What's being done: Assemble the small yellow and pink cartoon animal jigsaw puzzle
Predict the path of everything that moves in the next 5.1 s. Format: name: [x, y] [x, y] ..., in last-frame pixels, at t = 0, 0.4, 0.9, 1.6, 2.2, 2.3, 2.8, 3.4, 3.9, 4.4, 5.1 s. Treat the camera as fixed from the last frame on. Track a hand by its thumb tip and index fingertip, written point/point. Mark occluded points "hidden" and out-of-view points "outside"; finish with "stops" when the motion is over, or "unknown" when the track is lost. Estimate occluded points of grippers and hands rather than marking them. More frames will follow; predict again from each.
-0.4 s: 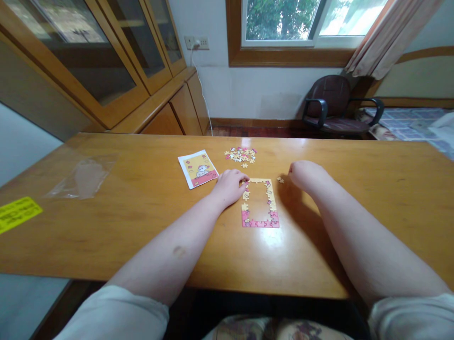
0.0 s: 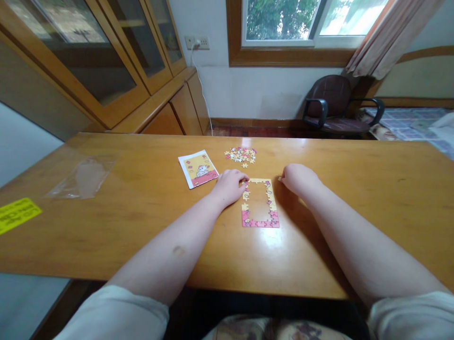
yellow puzzle edge piece: [280, 178] [272, 178] [245, 199] [245, 199] [245, 198] [244, 200] [244, 200] hidden hidden hidden hidden
right hand: [282, 180]/[285, 181] [274, 181]/[272, 182] [249, 201]/[246, 203] [250, 200]/[246, 202] [251, 197]/[245, 199] [250, 199]/[244, 201] [268, 176]/[265, 177] [263, 186]/[265, 185] [271, 157]/[271, 165] [255, 165]/[252, 160] [256, 162]/[256, 149]

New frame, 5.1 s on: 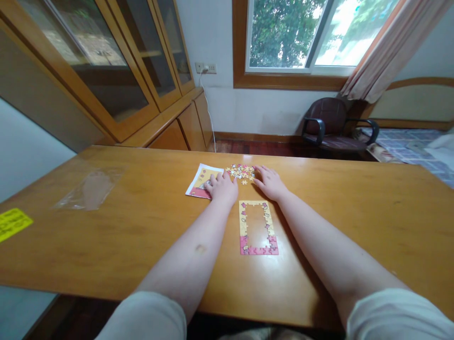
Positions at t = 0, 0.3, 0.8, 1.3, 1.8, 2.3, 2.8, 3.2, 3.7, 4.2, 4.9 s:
left hand: [235, 179]/[227, 173] [232, 180]/[220, 173] [240, 183]/[243, 179] [242, 182]/[242, 180] [240, 181]/[243, 177] [238, 182]/[243, 177] [241, 183]/[245, 179] [238, 181]/[242, 181] [231, 181]/[236, 181] [234, 182]/[239, 184] [238, 182]/[241, 177]
right hand: [255, 179]/[256, 167] [262, 176]/[261, 173] [257, 181]/[252, 180] [258, 177]/[254, 175] [250, 187]/[245, 184] [257, 179]/[254, 178] [267, 175]/[262, 174] [269, 174]/[265, 177] [256, 183]/[249, 182] [254, 181]/[250, 181] [253, 180]/[252, 175]

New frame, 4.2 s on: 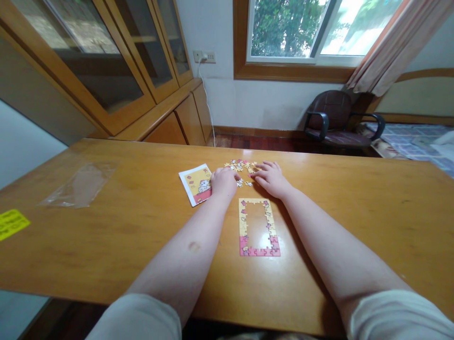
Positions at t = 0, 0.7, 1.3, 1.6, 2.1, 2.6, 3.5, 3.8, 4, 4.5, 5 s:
left hand: [233, 179]/[239, 180] [238, 178]/[241, 173] [239, 177]/[240, 176] [237, 177]/[242, 177] [240, 179]/[248, 179] [238, 178]/[246, 176] [237, 179]/[244, 179] [227, 176]/[231, 168] [222, 176]/[224, 167] [227, 178]/[231, 177] [236, 178]/[243, 173]

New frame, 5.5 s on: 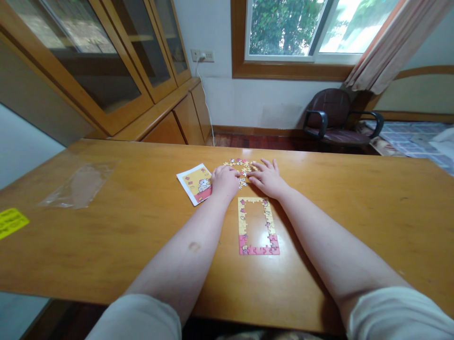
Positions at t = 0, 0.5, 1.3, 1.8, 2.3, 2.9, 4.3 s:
left hand: [235, 176]/[241, 176] [239, 178]/[246, 176] [241, 178]/[244, 173] [232, 174]/[234, 168] stops
right hand: [249, 179]/[247, 176] [255, 177]/[248, 176] [261, 168]/[256, 173] [253, 177]/[249, 173] [245, 176]/[244, 167] [249, 167]/[247, 164] [242, 164]/[237, 161]

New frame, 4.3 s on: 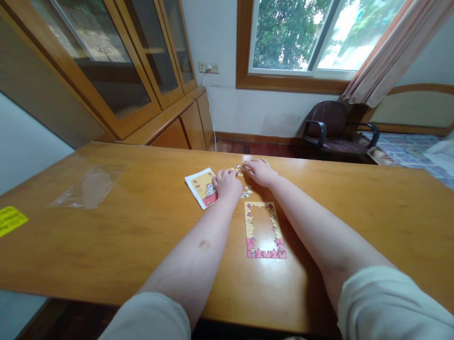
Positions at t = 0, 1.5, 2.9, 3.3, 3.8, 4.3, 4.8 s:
left hand: [235, 180]/[239, 175] [239, 180]/[245, 175] [237, 198]/[241, 188] [241, 199]/[247, 195] [240, 194]/[243, 196] stops
right hand: [247, 170]/[242, 166] [264, 196]/[259, 186] [290, 186]/[284, 182] [291, 188]/[284, 182] [284, 190]/[282, 190] [297, 188]/[290, 186] [291, 187]/[286, 182]

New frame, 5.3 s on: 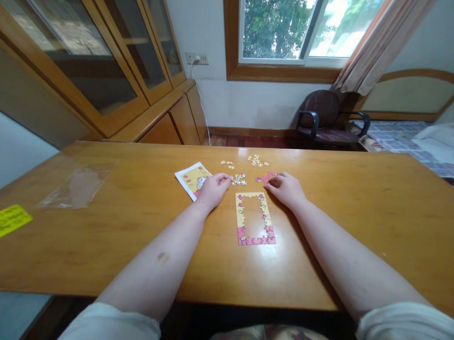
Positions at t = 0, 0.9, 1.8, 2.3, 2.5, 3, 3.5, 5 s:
partly assembled yellow and pink puzzle border: [255, 218] [254, 216] [251, 207] stops
pink and yellow puzzle piece: hidden hidden [270, 181] [271, 185] [271, 185] [265, 191] [245, 214] [244, 215]
left hand: [228, 180]/[231, 183] [243, 209]/[245, 198] [238, 199]/[237, 190] [237, 188]/[235, 185] [236, 188]/[235, 187] [238, 194]/[238, 189] stops
right hand: [267, 184]/[269, 184] [267, 184]/[269, 185] [271, 184]/[271, 185] [271, 187]/[274, 188] [272, 187]/[273, 188] [266, 193]/[267, 192] [248, 215]/[244, 215] [251, 218]/[244, 219]

